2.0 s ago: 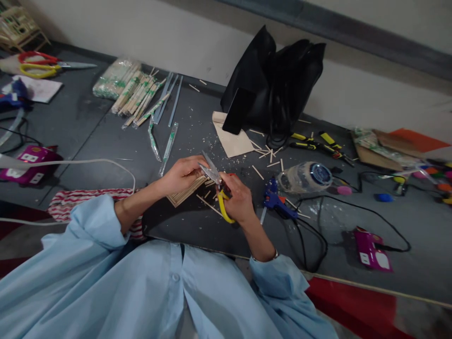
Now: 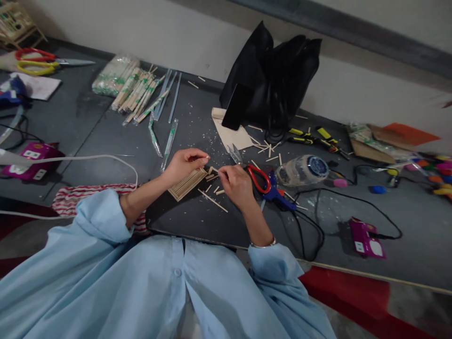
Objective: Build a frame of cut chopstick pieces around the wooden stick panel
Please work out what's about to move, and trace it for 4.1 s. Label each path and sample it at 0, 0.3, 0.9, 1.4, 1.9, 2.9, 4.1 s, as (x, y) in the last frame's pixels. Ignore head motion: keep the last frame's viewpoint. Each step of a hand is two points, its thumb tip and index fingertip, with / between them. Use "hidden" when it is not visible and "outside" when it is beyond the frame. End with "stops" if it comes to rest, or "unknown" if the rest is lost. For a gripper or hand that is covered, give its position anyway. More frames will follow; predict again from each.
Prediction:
short cut chopstick piece: (211, 168) (213, 174) (212, 171) (213, 173) (204, 155) (212, 176) (212, 167)
cut chopstick piece: hidden hidden hidden hidden hidden (216, 177) (213, 160)
left hand: (209, 160)/(208, 159) (215, 176)/(213, 175) (215, 171)/(215, 166) (217, 170)/(216, 175) (208, 154)/(205, 156) (218, 180)/(211, 183) (218, 166)/(213, 169)
right hand: (220, 172)/(217, 175) (214, 178)/(211, 179) (208, 181)/(213, 163) (211, 178)/(212, 167) (229, 172)/(224, 162) (221, 177)/(212, 177) (213, 176)/(224, 154)

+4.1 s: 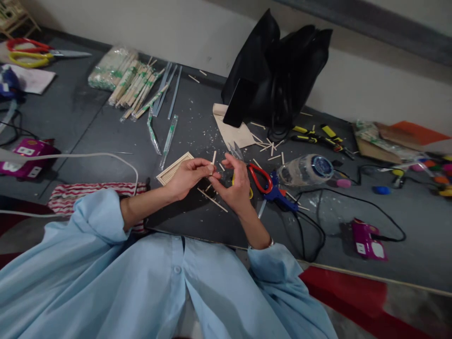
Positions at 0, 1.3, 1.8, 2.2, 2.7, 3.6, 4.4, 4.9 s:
scissors with one red and one yellow handle: (248, 168) (222, 175) (221, 178) (224, 179) (220, 180) (220, 179) (229, 176) (229, 176)
cut chopstick piece: (214, 158) (211, 151) (214, 156) (214, 156) (215, 158) (213, 156) (219, 170) (219, 174)
left hand: (219, 165)/(214, 167) (204, 157)/(206, 161) (205, 161)/(206, 166) (210, 154)/(208, 156) (212, 161)/(208, 167) (206, 157)/(199, 166) (211, 171)/(213, 174) (212, 176)/(211, 181)
right hand: (213, 175)/(225, 152) (214, 181)/(217, 165) (217, 181)/(214, 169) (219, 179)/(216, 173) (217, 181)/(214, 170) (220, 186)/(214, 169) (231, 183)/(226, 168) (224, 174)/(220, 176)

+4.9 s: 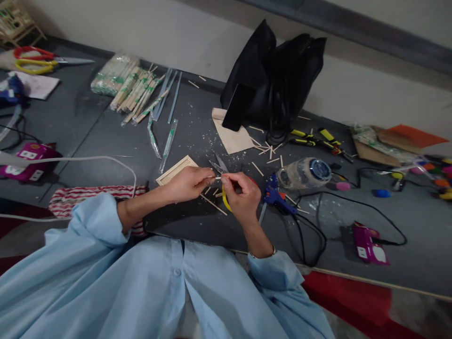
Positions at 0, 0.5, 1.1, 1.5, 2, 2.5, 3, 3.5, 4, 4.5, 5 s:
left hand: (210, 179)/(210, 184) (219, 178)/(213, 184) (217, 175)/(214, 179) (215, 169)/(220, 182) (219, 180)/(218, 185) (217, 175)/(222, 181) (217, 174)/(221, 182) (217, 178)/(222, 185) (218, 177)/(219, 182) (216, 178)/(218, 183) (214, 174)/(218, 179)
right hand: (223, 177)/(219, 179) (214, 181)/(217, 185) (208, 184)/(211, 172) (208, 183)/(211, 173) (210, 182)/(213, 173) (210, 182)/(214, 171) (210, 181)/(213, 170) (212, 182)/(215, 174) (208, 183)/(211, 171) stops

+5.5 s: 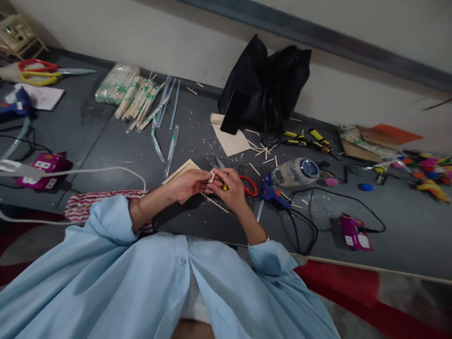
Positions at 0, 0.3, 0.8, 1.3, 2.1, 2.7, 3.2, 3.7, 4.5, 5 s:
blue hot glue gun: (270, 193) (270, 193) (270, 193) (270, 193) (270, 193) (270, 193) (275, 182) (233, 175) (227, 171) (226, 172)
short cut chopstick piece: (211, 176) (209, 174) (209, 173) (205, 171) (194, 157) (194, 157) (197, 159) (200, 162) stops
cut chopstick piece: (213, 177) (211, 174) (211, 174) (207, 172) (195, 157) (195, 157) (198, 158) (201, 162) stops
left hand: (212, 176)/(217, 177) (209, 172)/(217, 174) (212, 174)/(215, 175) (208, 169)/(212, 170) (197, 155)/(200, 155) (196, 155)/(200, 155) (199, 160)/(203, 157) (202, 164)/(207, 159) (203, 167)/(207, 162) (204, 167)/(208, 162)
right hand: (208, 184)/(210, 168) (212, 183)/(216, 165) (211, 179)/(210, 169) (238, 174)/(239, 170) (268, 191)/(266, 190) (273, 202)/(275, 188) (266, 190)/(263, 191) (225, 182)/(221, 180) (224, 177)/(220, 184) (223, 177)/(221, 183)

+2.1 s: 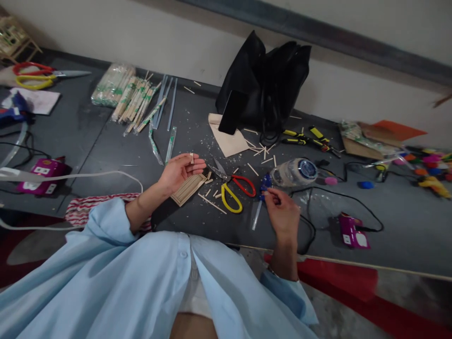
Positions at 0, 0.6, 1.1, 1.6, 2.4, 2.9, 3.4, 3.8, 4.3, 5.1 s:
blue hot glue gun: (267, 189) (268, 192) (272, 183) (229, 177) (223, 174) (222, 174) (222, 175) (223, 176) (223, 177) (249, 183)
short cut chopstick piece: (191, 158) (191, 158) (194, 160) (197, 163) stops
cut chopstick piece: (193, 158) (193, 158) (196, 160) (199, 163) stops
left hand: (194, 157)/(198, 156) (193, 157)/(198, 156) (197, 161)/(201, 158) (199, 165)/(204, 160) stops
right hand: (266, 191)/(265, 190) (272, 201)/(274, 187) (264, 191)/(261, 191) (222, 184)/(219, 181) (221, 179)/(218, 185) (220, 178)/(218, 184) (220, 179)/(219, 185) (220, 181)/(219, 179) (220, 183)/(218, 178) unknown

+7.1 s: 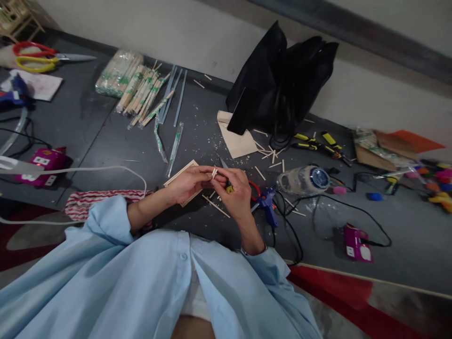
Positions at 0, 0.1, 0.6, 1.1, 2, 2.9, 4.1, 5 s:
short cut chopstick piece: (213, 172) (213, 172) (214, 173) (214, 173) (218, 176) (216, 176) (213, 183) (231, 177)
cut chopstick piece: (215, 173) (215, 173) (216, 174) (215, 174) (220, 177) (218, 177) (215, 184) (234, 178)
left hand: (217, 176)/(223, 171) (217, 177)/(223, 172) (217, 177)/(224, 172) (217, 176)/(223, 171) (218, 170)/(222, 174) (219, 176)/(217, 179) (218, 177)/(215, 183) (208, 164)/(201, 170)
right hand: (213, 179)/(214, 168) (214, 179)/(214, 168) (214, 179)/(214, 169) (212, 182)/(215, 167) (216, 181)/(219, 170) (213, 182)/(216, 172) (211, 186)/(215, 177) (226, 183)/(231, 174)

